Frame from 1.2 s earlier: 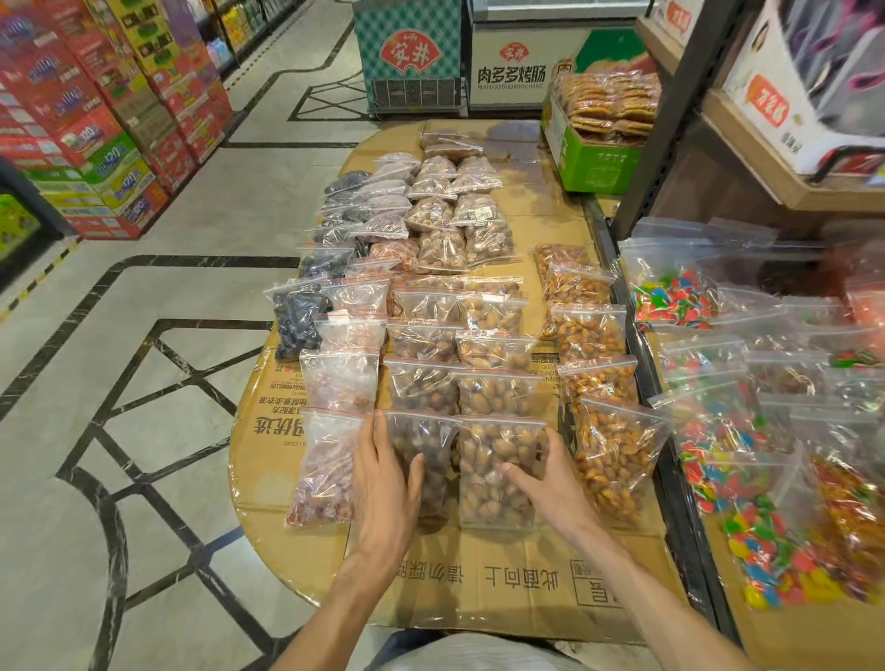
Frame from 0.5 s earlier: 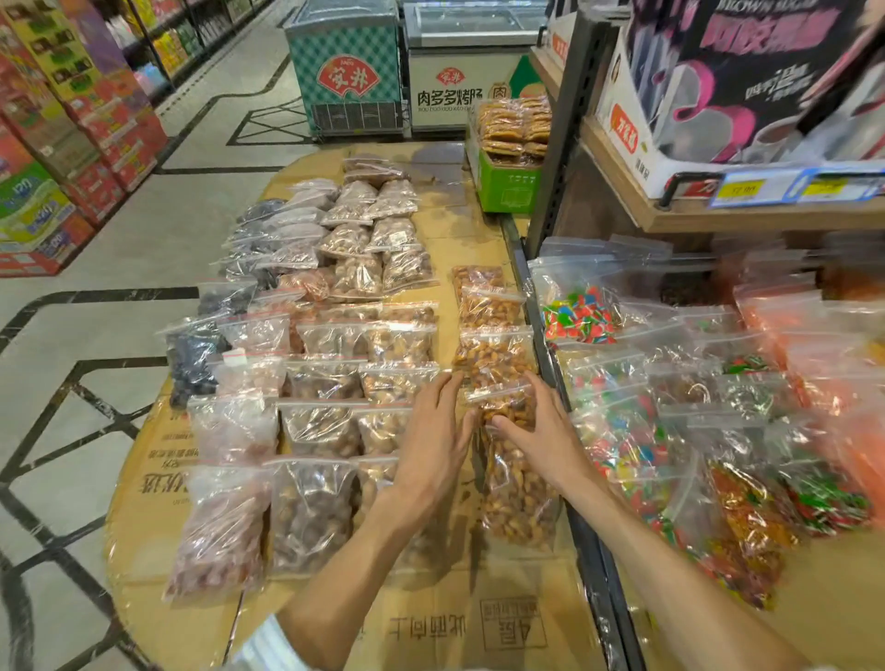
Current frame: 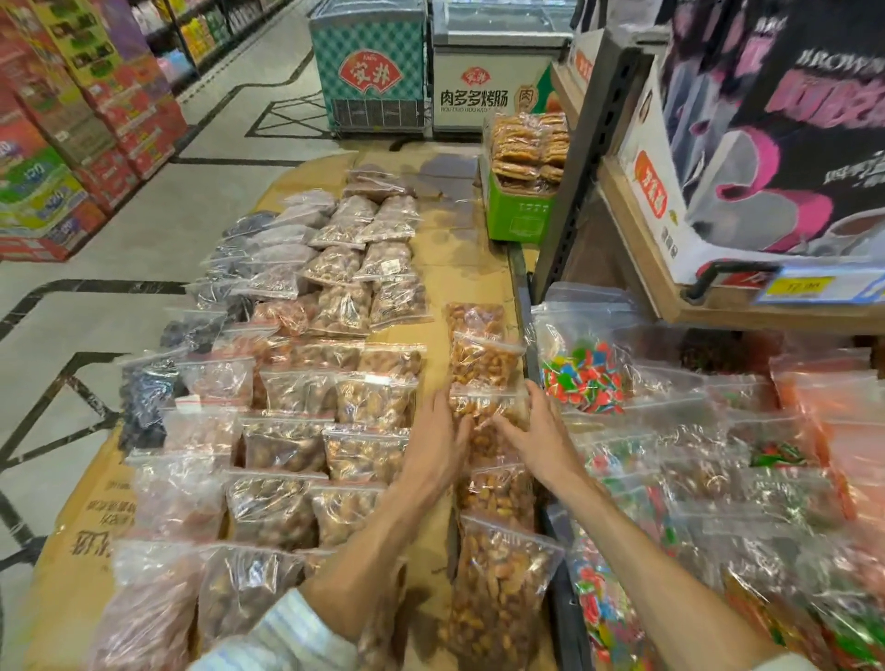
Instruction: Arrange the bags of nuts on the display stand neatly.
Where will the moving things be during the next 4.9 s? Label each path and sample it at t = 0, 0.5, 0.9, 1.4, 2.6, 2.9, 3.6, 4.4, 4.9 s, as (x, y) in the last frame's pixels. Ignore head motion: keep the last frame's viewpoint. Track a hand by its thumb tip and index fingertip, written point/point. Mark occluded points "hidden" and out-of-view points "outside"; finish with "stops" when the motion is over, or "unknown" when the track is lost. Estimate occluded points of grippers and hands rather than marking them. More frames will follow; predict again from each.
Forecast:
clear zip bag of almonds: (498, 592) (498, 592) (498, 592) (498, 592) (498, 592) (498, 592) (498, 592) (498, 578) (493, 561)
clear zip bag of almonds: (496, 493) (496, 493) (496, 493) (496, 493) (486, 484) (489, 489) (487, 471) stops
left hand: (470, 413)/(447, 381) (477, 383)/(461, 355) (481, 387)/(464, 355) (479, 437)/(447, 404) (484, 488)/(448, 476) (479, 499)/(457, 477) (475, 479)/(439, 441) (482, 577)/(454, 522) (470, 566)/(444, 507)
right hand: (491, 415)/(527, 376) (480, 382)/(506, 362) (484, 375)/(507, 346) (494, 439)/(521, 409) (490, 486)/(524, 460) (492, 494)/(516, 466) (496, 491)/(530, 445) (500, 587)/(564, 541) (490, 585)/(532, 523)

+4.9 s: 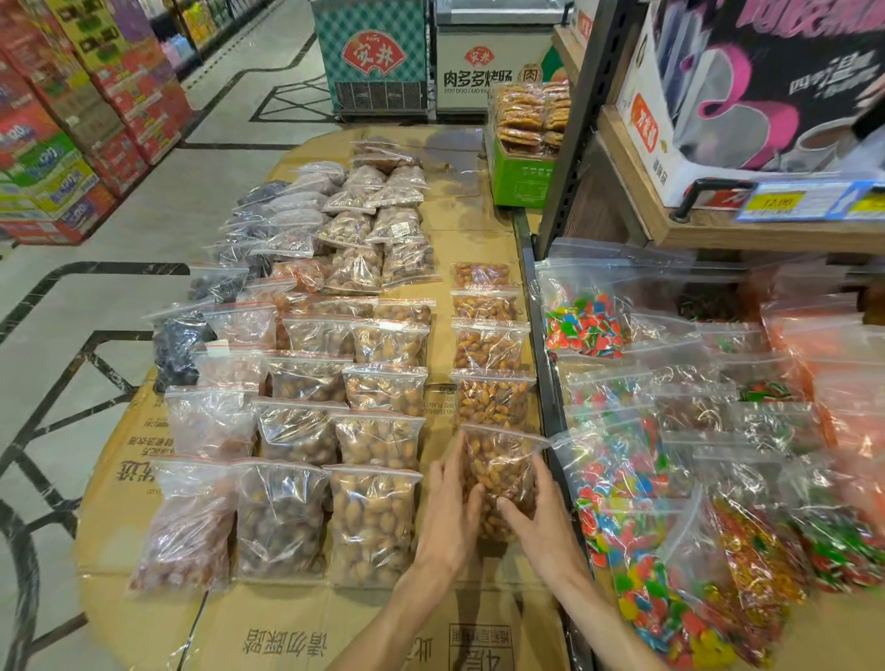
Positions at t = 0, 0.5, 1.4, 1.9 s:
left hand: (479, 480)/(456, 430) (475, 490)/(454, 437) (398, 549)/(365, 482) (381, 582)/(333, 494)
right hand: (498, 498)/(536, 447) (497, 491)/(533, 439) (467, 521)/(527, 453) (483, 526)/(509, 460)

